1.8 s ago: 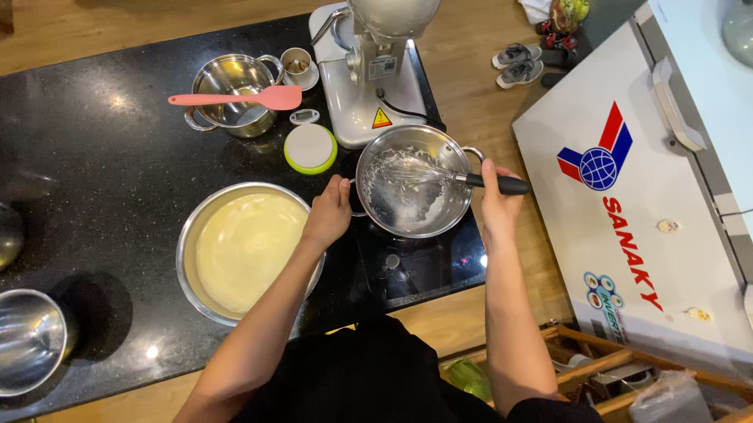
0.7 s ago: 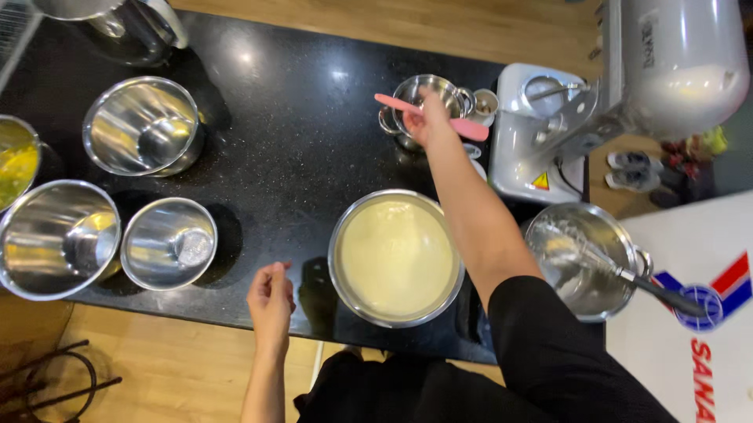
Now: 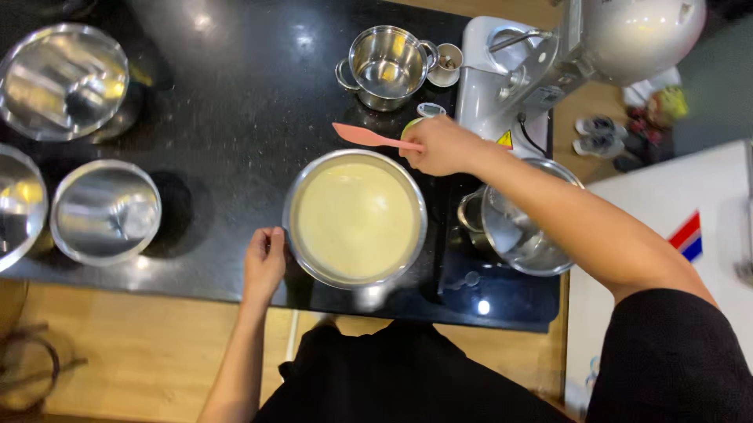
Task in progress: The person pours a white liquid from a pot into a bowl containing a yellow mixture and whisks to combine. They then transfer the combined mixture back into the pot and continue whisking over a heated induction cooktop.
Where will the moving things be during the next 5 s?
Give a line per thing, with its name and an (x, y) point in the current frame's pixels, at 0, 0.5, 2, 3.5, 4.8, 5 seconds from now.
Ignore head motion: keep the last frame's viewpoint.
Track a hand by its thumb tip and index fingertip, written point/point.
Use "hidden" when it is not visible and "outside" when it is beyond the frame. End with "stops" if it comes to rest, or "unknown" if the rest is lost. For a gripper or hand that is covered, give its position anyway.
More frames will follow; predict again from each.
pink silicone spatula: (382, 141) (386, 149) (522, 89) (562, 101) (580, 107) (582, 108)
large steel mixing bowl: (354, 219) (352, 218) (437, 177) (475, 170) (499, 170) (502, 170)
left hand: (279, 228)/(284, 236) (288, 252)/(299, 256) (336, 191)/(355, 216) (382, 176)/(397, 207) (424, 173)/(430, 210) (429, 172)/(435, 209)
right hand: (410, 150)/(415, 151) (396, 163)/(399, 161) (509, 108)/(505, 115) (551, 113)/(543, 126) (570, 125)/(559, 130) (572, 124)/(562, 132)

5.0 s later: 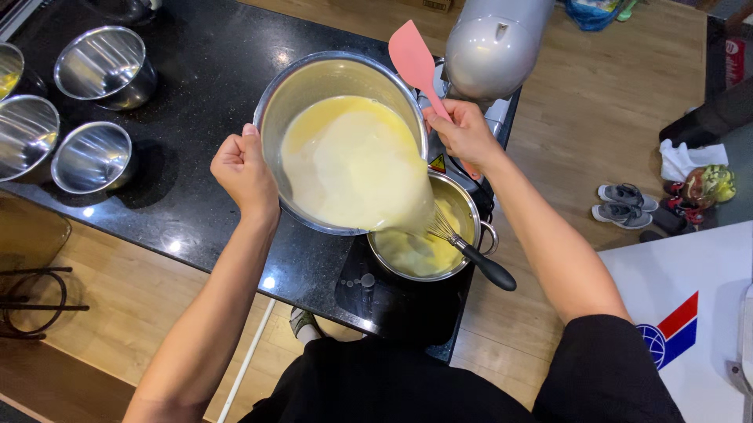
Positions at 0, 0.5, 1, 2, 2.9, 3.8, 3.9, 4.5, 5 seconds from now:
pink silicone spatula: (434, 100) (438, 100) (443, 104) (445, 107) (476, 111) (531, 131) (535, 136) (573, 147) (549, 180)
large steel mixing bowl: (341, 143) (343, 141) (348, 141) (349, 139) (376, 132) (424, 141) (429, 143) (451, 145) (433, 166)
left hand: (247, 125)/(257, 160) (252, 122)/(259, 158) (256, 121)/(263, 157) (260, 121)/(266, 158) (296, 116)/(291, 159) (372, 156)/(345, 191) (383, 172)/(352, 203) (402, 226)/(371, 235) (382, 167)/(355, 186)
right hand: (430, 115)/(424, 124) (434, 118)/(429, 126) (438, 120)/(431, 126) (445, 138)/(428, 123) (469, 141)/(458, 123) (506, 157)/(497, 140) (509, 154)/(500, 145) (538, 157)/(525, 162) (533, 181)/(523, 179)

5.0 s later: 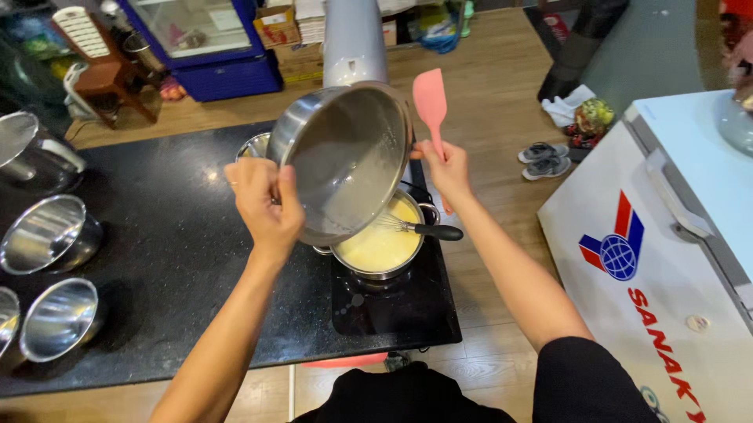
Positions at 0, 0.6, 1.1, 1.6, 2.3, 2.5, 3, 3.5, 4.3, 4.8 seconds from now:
pink silicone spatula: (437, 139) (385, 155) (389, 189) (409, 178) (404, 187) (386, 171) (408, 177) (359, 181) (365, 138) (350, 172)
large steel mixing bowl: (341, 162) (310, 170) (316, 167) (320, 162) (310, 158) (316, 163) (325, 174) (335, 162) (328, 153) (327, 151)
left hand: (292, 166)/(280, 189) (288, 158)/(279, 178) (294, 165)/(282, 184) (294, 166)/(283, 187) (285, 163)/(277, 189) (279, 160)/(273, 189) (269, 168)/(266, 194) (263, 166)/(261, 190) (242, 154)/(251, 175) (242, 148)/(251, 168)
right hand: (426, 144)/(420, 148) (417, 164)/(398, 147) (400, 192)/(410, 188) (424, 182)/(427, 177) (417, 188)/(424, 179) (393, 179)/(402, 169) (412, 179)/(422, 162) (310, 206)/(310, 192) (367, 160)/(364, 139) (348, 188)/(336, 180)

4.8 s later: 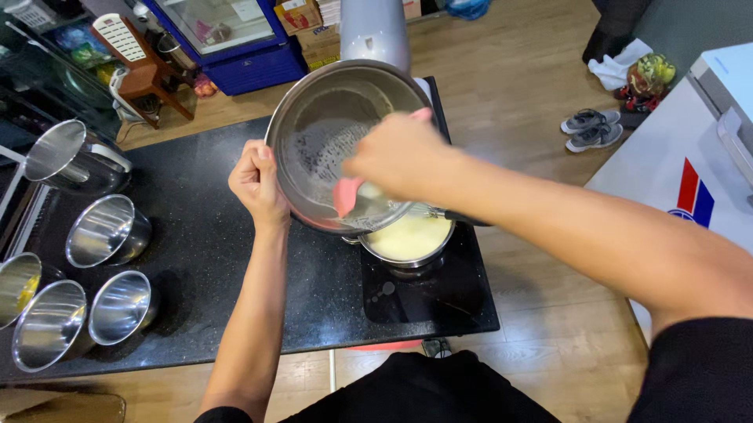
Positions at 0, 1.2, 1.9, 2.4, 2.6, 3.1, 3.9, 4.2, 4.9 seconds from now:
pink silicone spatula: (374, 167) (398, 154) (414, 98) (388, 159) (417, 91) (379, 164) (381, 161) (426, 101) (434, 110)
large steel mixing bowl: (351, 146) (375, 151) (360, 147) (368, 155) (367, 158) (373, 157) (369, 159) (360, 160) (366, 160)
left hand: (266, 148)/(277, 167) (298, 148)/(300, 173) (285, 150)/(291, 175) (306, 149)/(303, 176) (312, 153)/(304, 181) (310, 156)/(304, 185) (316, 159)/(306, 187) (316, 157)/(306, 185) (327, 166)/(312, 192)
right hand: (373, 183)/(361, 175) (404, 173)/(384, 161) (410, 109)/(415, 92) (386, 164)/(387, 153) (393, 100)/(401, 89) (386, 168)/(376, 159) (391, 168)/(382, 159) (409, 108)/(421, 104) (406, 107)/(431, 106)

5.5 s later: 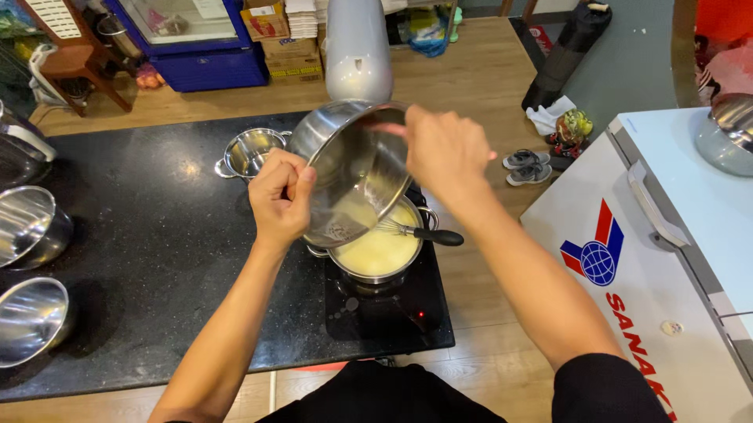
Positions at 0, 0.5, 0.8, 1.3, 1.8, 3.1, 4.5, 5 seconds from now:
pink silicone spatula: (421, 135) (412, 137) (395, 189) (399, 140) (386, 153) (398, 229) (420, 252) (410, 240)
large steel mixing bowl: (351, 172) (347, 173) (347, 169) (346, 174) (346, 173) (358, 174) (353, 186) (354, 189)
left hand: (311, 170)/(293, 197) (307, 167)/(289, 195) (300, 166)/(284, 196) (295, 161)/(283, 194) (299, 161)/(287, 193) (329, 203)/(312, 227) (337, 221)/(325, 233) (338, 222)/(328, 233)
right hand: (415, 140)/(421, 137) (404, 143)/(413, 142) (402, 190)/(401, 187) (408, 153)/(401, 147) (391, 161)/(404, 157) (404, 232)/(411, 232) (431, 267)/(425, 245) (417, 252)/(411, 231)

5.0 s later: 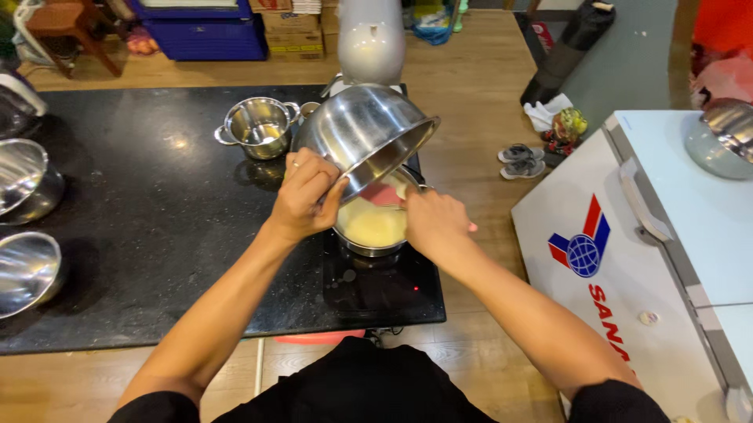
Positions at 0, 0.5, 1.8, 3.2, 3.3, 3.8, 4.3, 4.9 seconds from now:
pink silicone spatula: (412, 206) (385, 168) (414, 171) (400, 185) (414, 209) (436, 195) (407, 218) (441, 215)
large steel mixing bowl: (365, 143) (360, 144) (367, 131) (346, 128) (340, 130) (344, 138) (359, 135) (331, 131)
left hand: (346, 176)/(336, 185) (324, 158)/(312, 176) (335, 154)/(320, 177) (332, 160)/(316, 179) (327, 160)/(310, 181) (303, 154)/(290, 175) (327, 153)/(312, 174) (273, 125)/(259, 157)
right hand: (418, 217)/(413, 198) (401, 175)/(405, 169) (422, 177)/(421, 171) (401, 194)/(393, 174) (424, 222)/(416, 203) (448, 201)/(457, 197) (421, 222)/(428, 218) (450, 224)/(459, 223)

